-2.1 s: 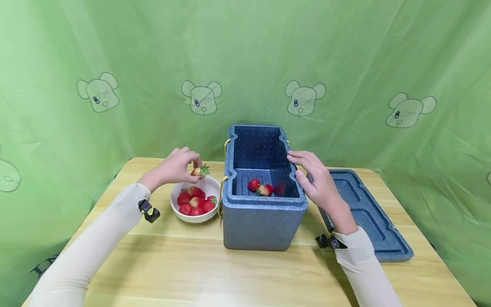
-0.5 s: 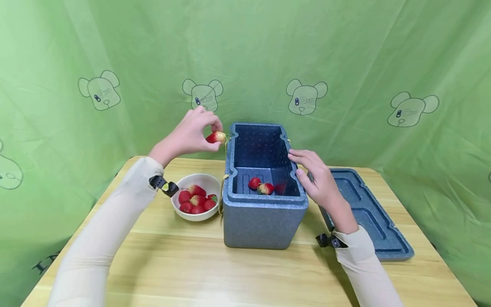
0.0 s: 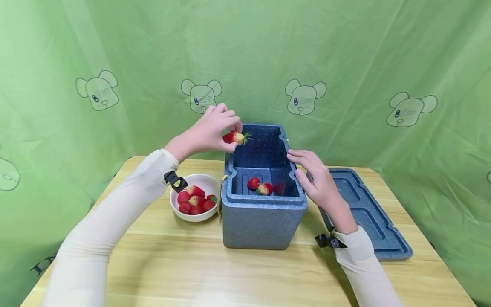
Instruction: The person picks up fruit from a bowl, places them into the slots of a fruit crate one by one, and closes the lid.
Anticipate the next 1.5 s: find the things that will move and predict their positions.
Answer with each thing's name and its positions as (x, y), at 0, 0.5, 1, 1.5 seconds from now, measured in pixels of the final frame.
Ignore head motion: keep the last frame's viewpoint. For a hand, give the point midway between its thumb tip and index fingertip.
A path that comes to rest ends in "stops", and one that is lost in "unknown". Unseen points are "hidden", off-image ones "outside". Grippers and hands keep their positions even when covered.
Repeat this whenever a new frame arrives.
strawberry with pale top and green leaves: (235, 137) (247, 138) (252, 144) (250, 151)
left hand: (248, 138) (261, 138) (264, 145) (264, 147)

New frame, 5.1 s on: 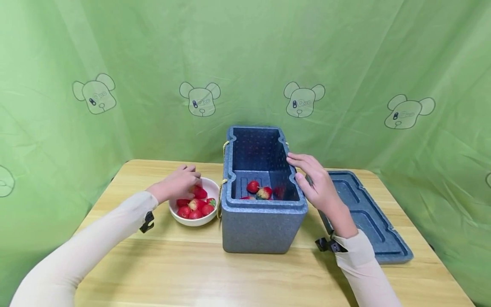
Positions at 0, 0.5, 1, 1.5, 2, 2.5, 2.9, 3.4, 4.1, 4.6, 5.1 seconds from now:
long red strawberry: (199, 192) (196, 186) (196, 179) (196, 174) (196, 162) (203, 150) (214, 143) (232, 139) (249, 147) (252, 152) (251, 185)
left hand: (211, 192) (208, 187) (205, 179) (205, 174) (204, 163) (212, 152) (222, 143) (239, 140) (256, 147) (261, 152) (264, 154)

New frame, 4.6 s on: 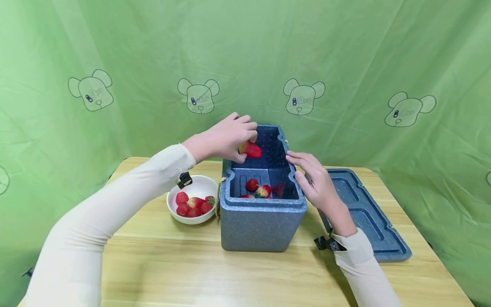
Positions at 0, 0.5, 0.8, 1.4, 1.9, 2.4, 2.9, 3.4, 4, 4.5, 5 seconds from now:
long red strawberry: (251, 150) (251, 185) stops
left hand: (260, 150) (263, 152) (263, 151) (250, 143) (225, 152) (215, 169) (214, 186) (212, 198) stops

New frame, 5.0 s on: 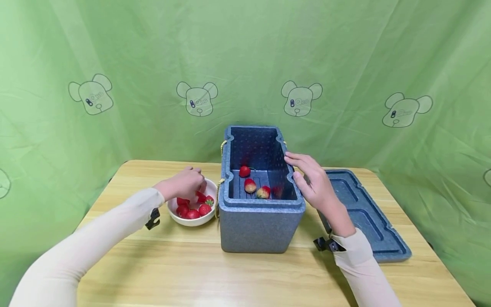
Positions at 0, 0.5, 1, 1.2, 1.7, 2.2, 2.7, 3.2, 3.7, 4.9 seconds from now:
red strawberry with yellowish top: (199, 197) (198, 195) (198, 193) (197, 191) (198, 181) (199, 163) (206, 150) (215, 143) (228, 141) (252, 150)
left hand: (212, 198) (211, 199) (210, 197) (210, 195) (210, 183) (211, 165) (219, 153) (226, 145) (240, 142) (264, 152)

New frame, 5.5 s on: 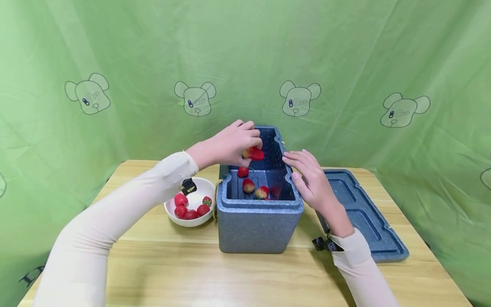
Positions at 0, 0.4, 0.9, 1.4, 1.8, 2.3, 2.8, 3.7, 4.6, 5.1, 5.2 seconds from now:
red strawberry with yellowish top: (254, 153) (254, 154) (243, 194) stops
plump red strawberry: (203, 210) (203, 210) (203, 210) (203, 210) (203, 210) (203, 210) (203, 210) (203, 204) (203, 195) (202, 188) (202, 186)
left hand: (265, 155) (265, 156) (261, 156) (245, 150) (227, 152) (216, 192) (217, 210) (217, 206) (217, 198) (216, 190) (216, 187)

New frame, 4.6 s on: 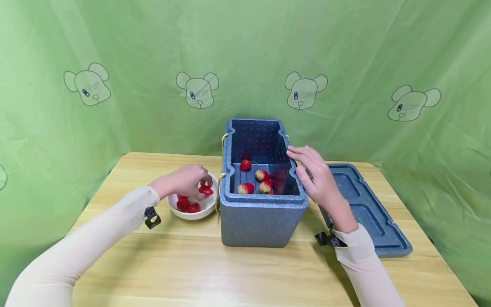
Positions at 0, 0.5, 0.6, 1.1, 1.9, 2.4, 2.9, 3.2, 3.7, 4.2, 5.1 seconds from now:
plump red strawberry: (206, 190) (205, 183) (205, 181) (204, 163) (206, 144) (221, 138) (232, 131) (241, 135) (248, 145) (246, 150) (240, 172)
left hand: (220, 192) (219, 185) (219, 182) (218, 165) (220, 146) (234, 138) (246, 132) (253, 135) (262, 146) (259, 154) (258, 147)

